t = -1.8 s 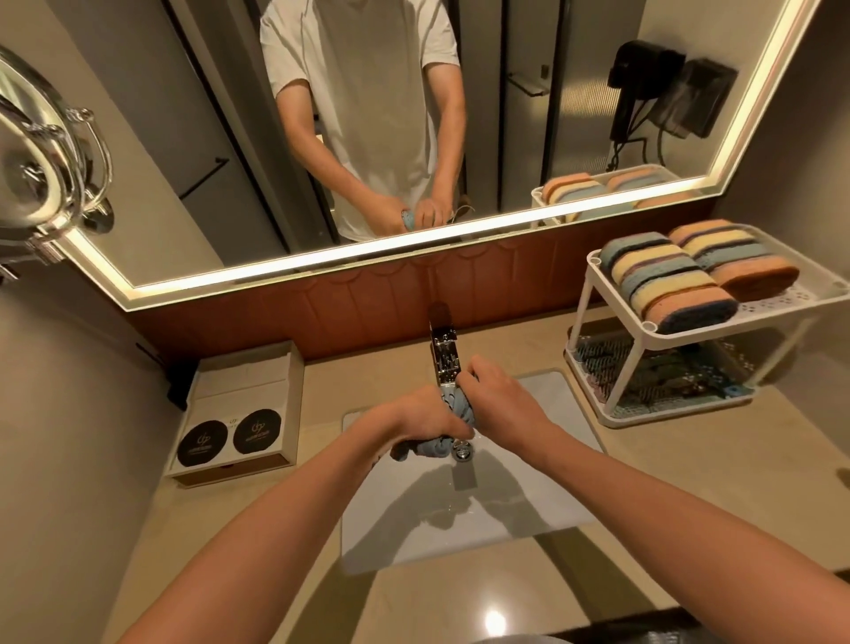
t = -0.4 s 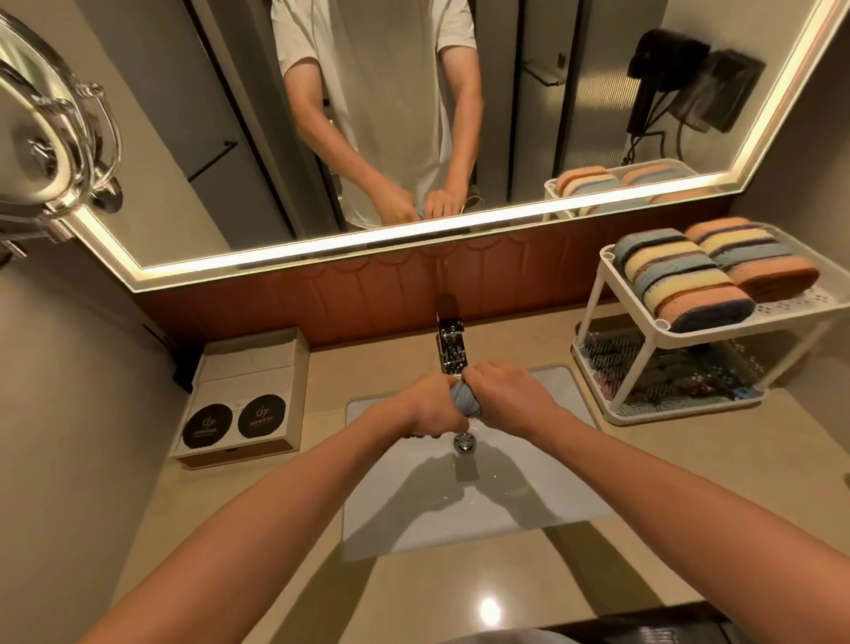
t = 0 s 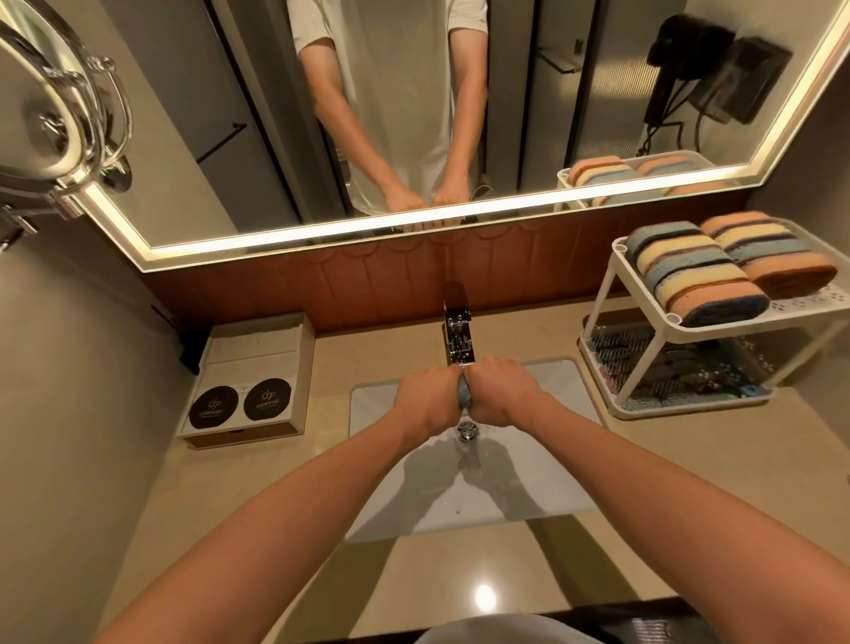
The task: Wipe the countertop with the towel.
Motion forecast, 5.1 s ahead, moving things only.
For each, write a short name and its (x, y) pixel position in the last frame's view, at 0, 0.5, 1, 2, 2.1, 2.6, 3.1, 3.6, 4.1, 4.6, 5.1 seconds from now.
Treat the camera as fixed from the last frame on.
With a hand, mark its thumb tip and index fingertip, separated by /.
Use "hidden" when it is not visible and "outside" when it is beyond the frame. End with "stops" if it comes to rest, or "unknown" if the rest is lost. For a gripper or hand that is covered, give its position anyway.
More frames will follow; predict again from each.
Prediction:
blue towel: (465, 393) (471, 392) (468, 382) (469, 394) (465, 391) (430, 359) (426, 359) (420, 395) (414, 393) (411, 411) (416, 422)
left hand: (449, 399)/(456, 379) (457, 394)/(465, 378) (461, 413)/(457, 409) (453, 397)/(458, 365) (459, 401)/(452, 369) (456, 378)/(453, 367) (414, 372)/(401, 358) (397, 354)/(409, 378) (393, 372)/(393, 370) (418, 369)/(420, 371) (411, 336)/(430, 350)
right hand: (478, 397)/(473, 392) (482, 411)/(483, 406) (483, 407)/(470, 363) (474, 402)/(470, 387) (470, 398)/(466, 380) (441, 349)/(439, 328) (434, 342)/(421, 346) (413, 360)/(398, 366) (401, 373)/(405, 364) (437, 380)/(427, 374) (443, 356)/(439, 379)

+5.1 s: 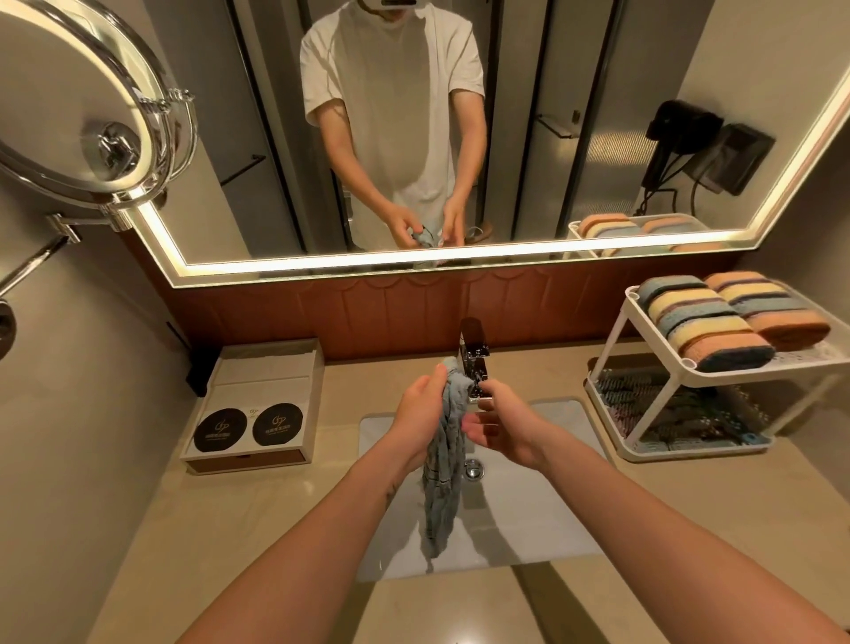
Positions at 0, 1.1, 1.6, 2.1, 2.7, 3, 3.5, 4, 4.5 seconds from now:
blue towel: (445, 451) (476, 413) (476, 421) (467, 440) (467, 430) (466, 437) (459, 424) (462, 437) (473, 435)
left hand: (444, 365)/(460, 380) (442, 374)/(450, 378) (442, 359)/(453, 367) (432, 346)/(438, 372) (396, 340)/(404, 361) (372, 342)/(387, 361) (365, 344)/(378, 358) (374, 347)/(381, 363) (374, 348)/(382, 353)
right hand: (474, 387)/(469, 410) (479, 361)/(482, 378) (502, 386)/(480, 375) (469, 386)/(449, 387) (514, 370)/(508, 365) (537, 367)/(533, 368) (518, 371)/(520, 384) (527, 370)/(528, 377) (538, 362)/(542, 366)

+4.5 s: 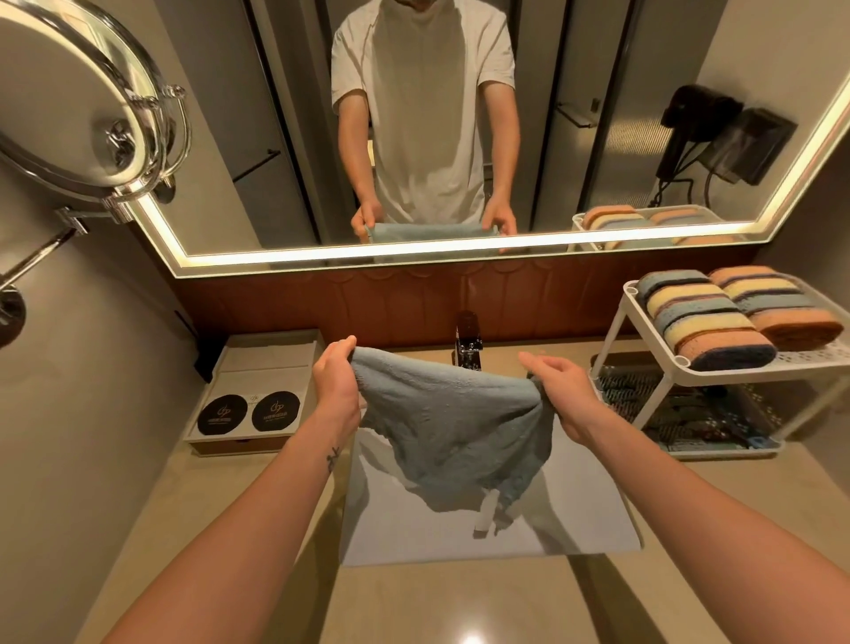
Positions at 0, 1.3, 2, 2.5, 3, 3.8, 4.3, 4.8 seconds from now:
blue towel: (454, 428) (462, 434) (462, 416) (463, 450) (464, 459) (477, 455) (491, 446) (482, 462)
left hand: (357, 338)/(364, 344) (401, 399)/(366, 378) (375, 367)/(372, 371) (407, 395)/(412, 403) (451, 403)/(457, 410) (438, 383)/(441, 402) (466, 419)/(478, 414) (450, 417)/(434, 424)
right hand: (524, 356)/(530, 361) (549, 351)/(552, 346) (542, 370)/(549, 375) (504, 385)/(518, 393) (470, 403)/(474, 403) (484, 399)/(471, 400) (494, 380)/(478, 383) (488, 388)/(474, 390)

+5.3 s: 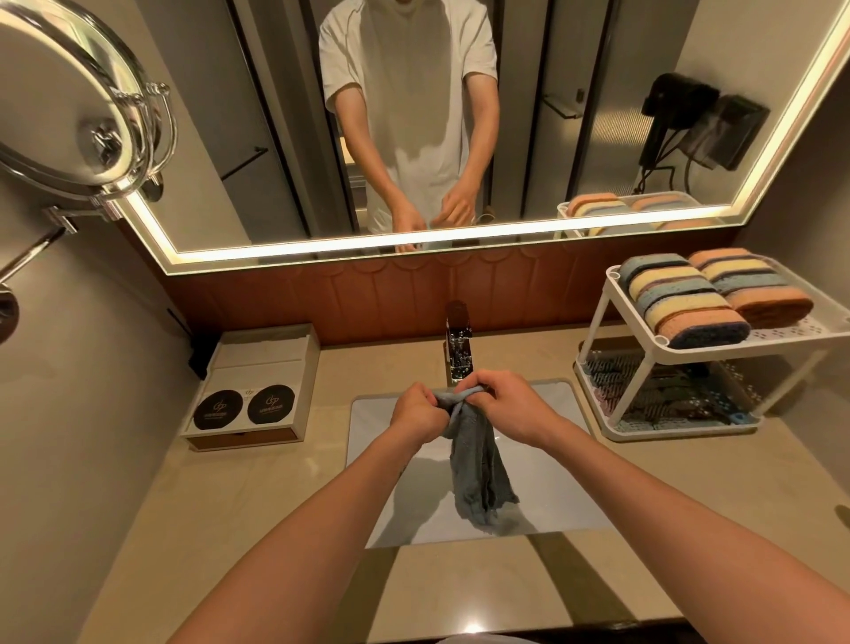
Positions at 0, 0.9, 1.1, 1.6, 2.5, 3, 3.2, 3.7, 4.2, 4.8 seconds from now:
blue towel: (477, 451) (459, 435) (461, 434) (475, 428) (449, 404) (450, 399) (453, 401) (460, 382) (448, 417) (449, 414)
left hand: (439, 420)/(436, 403) (406, 390)/(413, 400) (408, 392)/(413, 400) (422, 387)/(410, 410) (391, 356)/(401, 354) (400, 326)/(395, 323) (433, 359)/(429, 365) (460, 381)/(452, 375) (433, 378)/(425, 364) (417, 385)/(429, 370)
right hand: (471, 390)/(455, 394) (470, 378)/(456, 380) (474, 373)/(461, 376) (479, 368)/(464, 372) (489, 353)/(477, 359) (483, 338)/(487, 343) (485, 333)/(463, 330) (506, 305)/(481, 304) (464, 391)/(487, 359) (465, 380)/(465, 366)

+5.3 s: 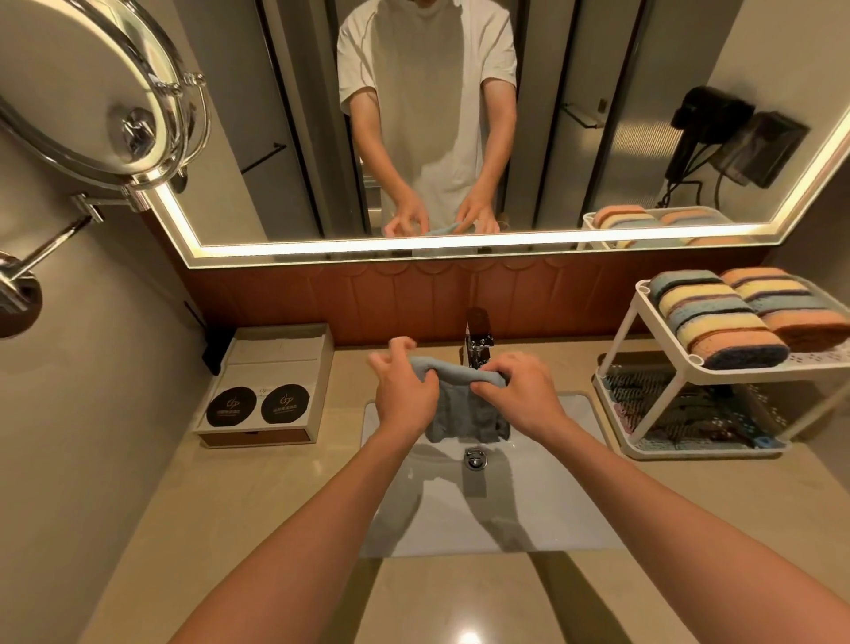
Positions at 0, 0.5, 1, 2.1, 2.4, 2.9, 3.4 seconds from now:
blue towel: (462, 398) (457, 415) (454, 416) (760, 523) (803, 558) (754, 533) (728, 529)
left hand: (429, 367)/(415, 353) (488, 380)/(465, 373) (453, 384)/(464, 384) (733, 465)/(750, 468) (768, 498)/(784, 508) (742, 525)/(719, 484) (732, 560)/(716, 499)
right hand: (473, 382)/(475, 379) (475, 357)/(450, 369) (503, 381)/(501, 376) (810, 482)/(800, 466) (843, 514)/(831, 499) (783, 529)/(768, 489) (745, 560)/(735, 500)

